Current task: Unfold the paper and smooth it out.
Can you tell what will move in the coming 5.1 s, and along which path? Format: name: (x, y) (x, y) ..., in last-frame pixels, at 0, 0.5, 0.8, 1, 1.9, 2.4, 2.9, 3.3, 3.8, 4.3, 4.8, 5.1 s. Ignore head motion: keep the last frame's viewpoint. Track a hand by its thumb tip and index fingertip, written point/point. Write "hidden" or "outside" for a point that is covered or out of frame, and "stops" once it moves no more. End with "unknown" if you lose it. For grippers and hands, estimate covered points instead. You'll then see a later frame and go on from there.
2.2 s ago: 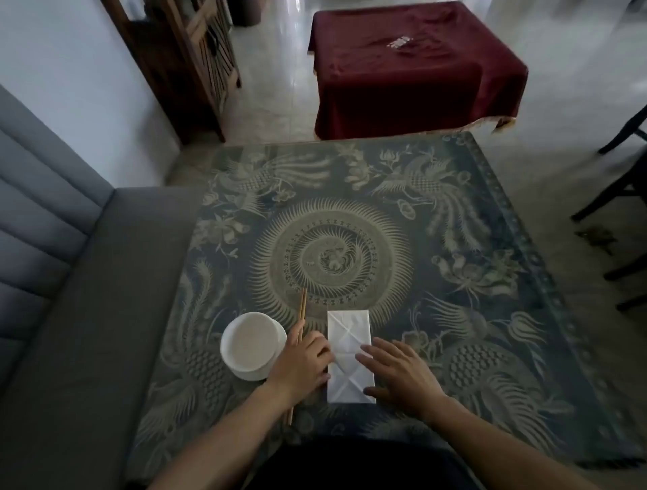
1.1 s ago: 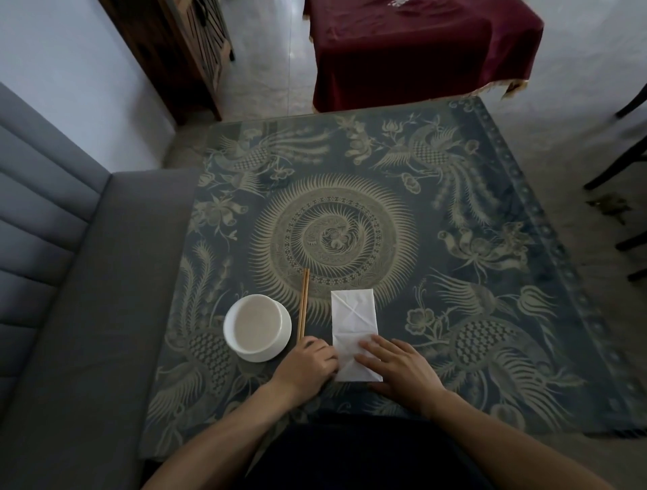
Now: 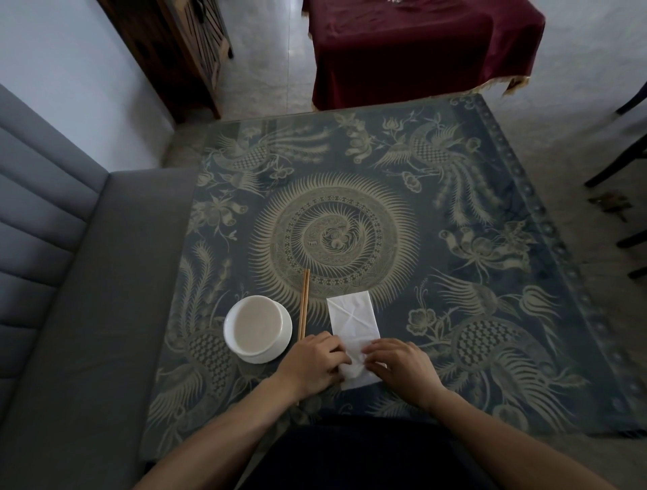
white paper napkin: (355, 339) (357, 332) (359, 332) (362, 336) (384, 336) stops
left hand: (342, 377)/(345, 364) (356, 354)/(354, 353) (354, 355)/(347, 351) (350, 373)/(351, 356) (350, 367)/(351, 352) (373, 329)/(370, 308) (370, 336)/(358, 307) (360, 335)/(344, 302) (375, 320)/(363, 293) (361, 318)/(344, 287) (373, 358)/(366, 326) (364, 357)/(351, 326)
right hand: (368, 362)/(366, 364) (358, 377)/(358, 344) (368, 343)/(364, 340) (377, 335)/(384, 353) (432, 358)/(441, 370) (384, 329)/(385, 307) (391, 334)/(400, 306) (407, 331)/(420, 299) (383, 322)/(391, 294) (405, 315)/(418, 288) (381, 356)/(390, 329) (407, 356)/(422, 329)

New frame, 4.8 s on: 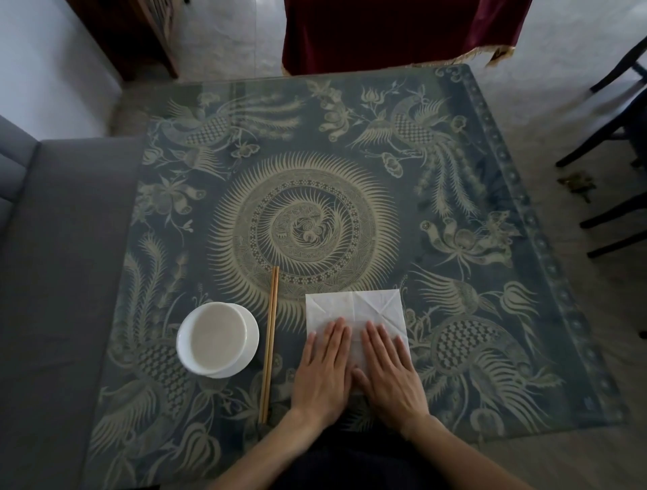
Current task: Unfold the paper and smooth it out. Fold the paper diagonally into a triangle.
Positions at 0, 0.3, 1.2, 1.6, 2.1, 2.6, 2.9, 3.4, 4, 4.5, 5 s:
white paper napkin: (357, 341) (357, 342) (356, 345) (361, 344) (360, 345) (356, 340) (351, 330) (371, 331) (376, 339) (368, 350) (365, 346)
left hand: (349, 365)/(341, 329) (339, 364)/(325, 330) (328, 324)/(317, 294) (341, 329)/(335, 303) (344, 326)/(323, 295) (325, 305)/(321, 304) (331, 299)/(331, 297) (355, 350)/(364, 344) (370, 375)/(378, 354) (334, 377)/(327, 331) (324, 363)/(326, 336)
right hand: (357, 364)/(367, 332) (385, 363)/(401, 331) (388, 352)/(402, 321) (373, 311)/(396, 279) (372, 312)/(390, 287) (376, 327)/(388, 294) (367, 378)/(364, 341) (363, 380)/(366, 341) (384, 370)/(384, 333) (396, 345)/(395, 330) (378, 340)/(385, 347)

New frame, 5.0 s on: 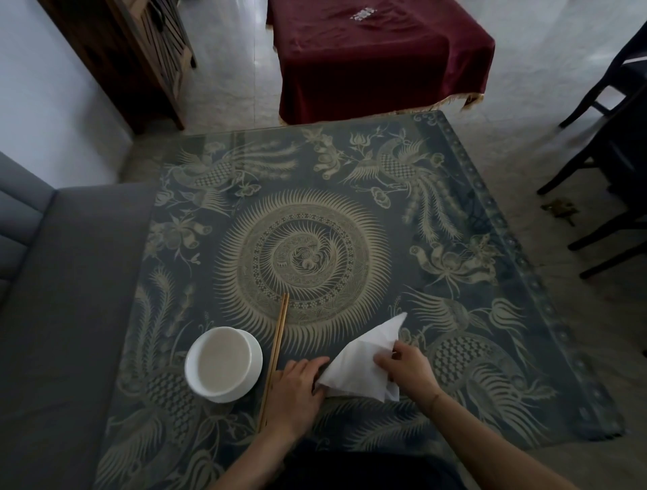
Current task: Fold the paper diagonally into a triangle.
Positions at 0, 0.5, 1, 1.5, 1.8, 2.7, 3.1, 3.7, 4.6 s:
white paper napkin: (364, 366) (369, 364) (370, 363) (368, 364) (366, 360) (364, 361) (369, 365) (365, 367) (380, 341)
left hand: (325, 384)/(327, 357) (314, 395)/(327, 372) (326, 422)/(346, 390) (333, 416)/(346, 387) (341, 414)/(344, 374) (360, 396)/(355, 357) (367, 391)/(355, 352) (321, 432)/(319, 391) (376, 383)/(364, 349)
right hand: (377, 359)/(384, 365) (388, 355)/(395, 336) (397, 352)/(403, 314) (376, 363)/(378, 323) (352, 362)/(361, 336) (367, 366)/(368, 332) (364, 373)/(371, 337) (357, 379)/(374, 326) (374, 373)/(374, 337)

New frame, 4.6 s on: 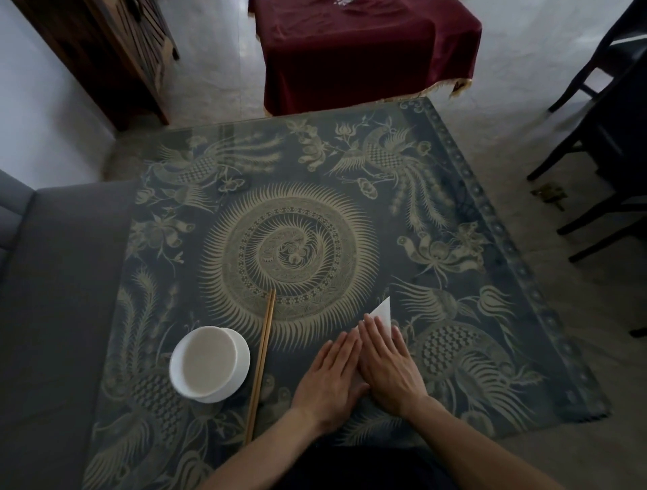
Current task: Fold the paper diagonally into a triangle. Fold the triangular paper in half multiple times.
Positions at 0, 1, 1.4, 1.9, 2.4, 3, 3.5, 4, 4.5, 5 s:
white paper napkin: (369, 333) (360, 361) (359, 363) (363, 360) (354, 370) (353, 374) (357, 363) (354, 367) stops
left hand: (365, 376)/(353, 342) (317, 422)/(313, 381) (302, 433)/(306, 393) (341, 350)/(333, 346) (373, 307)/(375, 299) (367, 319)/(374, 307) (375, 310)/(380, 308) (353, 353)/(356, 345) (336, 388)/(339, 380) (318, 402)/(319, 399)
right hand: (364, 366)/(363, 330) (378, 333)/(388, 299) (379, 332)/(394, 298) (374, 371)/(402, 335) (373, 375)/(404, 331) (372, 374)/(404, 331) (377, 356)/(390, 332) (383, 373)/(384, 356) (389, 377)/(384, 364) (391, 391)/(383, 371)

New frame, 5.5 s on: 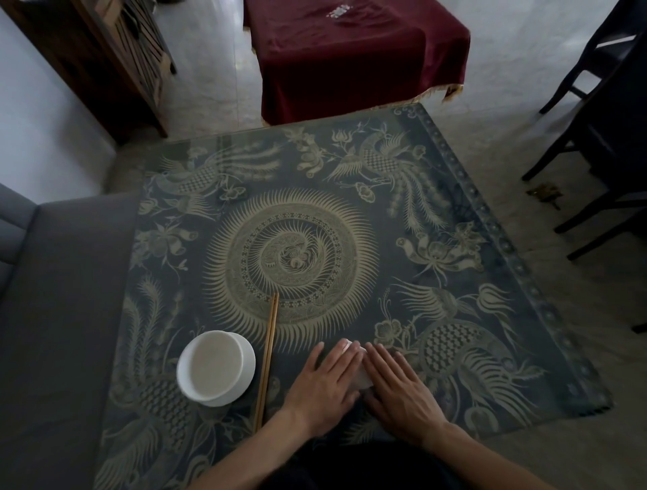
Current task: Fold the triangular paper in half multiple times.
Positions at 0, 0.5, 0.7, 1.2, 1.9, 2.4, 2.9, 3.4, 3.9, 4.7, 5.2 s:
white paper napkin: (361, 374) (354, 371) (356, 373) (358, 373) (367, 359) (355, 365) (346, 360) (342, 362) (345, 360) (353, 359) (352, 360)
left hand: (355, 390)/(353, 352) (344, 386)/(343, 352) (352, 378)/(350, 346) (351, 373)/(351, 341) (362, 377)/(354, 335) (355, 380)/(346, 342) (332, 403)/(327, 365) (321, 423)/(318, 381) (332, 386)/(327, 349) (330, 402)/(324, 363) (330, 394)/(324, 358)
right hand: (366, 395)/(368, 355) (361, 404)/(367, 358) (360, 402)/(366, 357) (355, 388)/(361, 348) (405, 393)/(409, 361) (354, 377)/(361, 339) (354, 379)/(362, 342) (354, 379)/(362, 342) (354, 377)/(363, 338) (382, 386)/(388, 351) (395, 386)/(400, 354)

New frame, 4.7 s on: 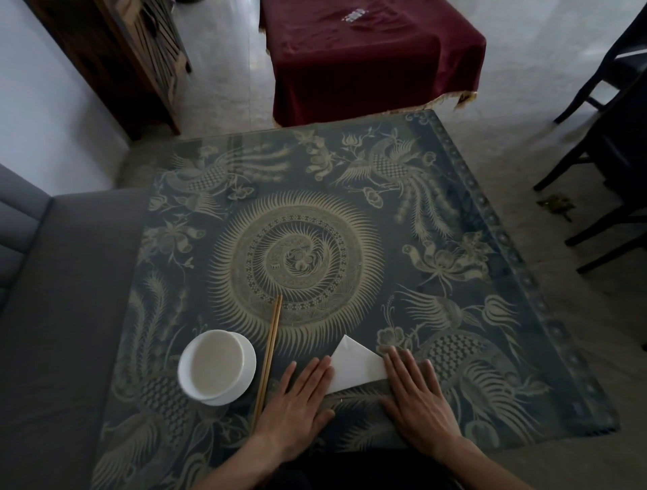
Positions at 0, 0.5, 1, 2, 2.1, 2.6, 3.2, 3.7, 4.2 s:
white paper napkin: (354, 365) (353, 366) (360, 369) (357, 371) (356, 371) (356, 373) (355, 378) (355, 376) (363, 379)
left hand: (329, 408)/(324, 368) (329, 400)/(325, 362) (352, 354)/(362, 329) (342, 353)/(342, 348) (342, 351)/(343, 346) (339, 350)/(338, 346) (330, 349)/(335, 346) (328, 351)/(335, 346) (349, 397)/(355, 364)
right hand: (382, 393)/(390, 359) (395, 395)/(401, 362) (388, 396)/(399, 365) (371, 359)/(374, 354) (373, 357)/(376, 352) (373, 361)/(374, 354) (383, 392)/(362, 377) (378, 400)/(357, 385) (364, 392)/(371, 355)

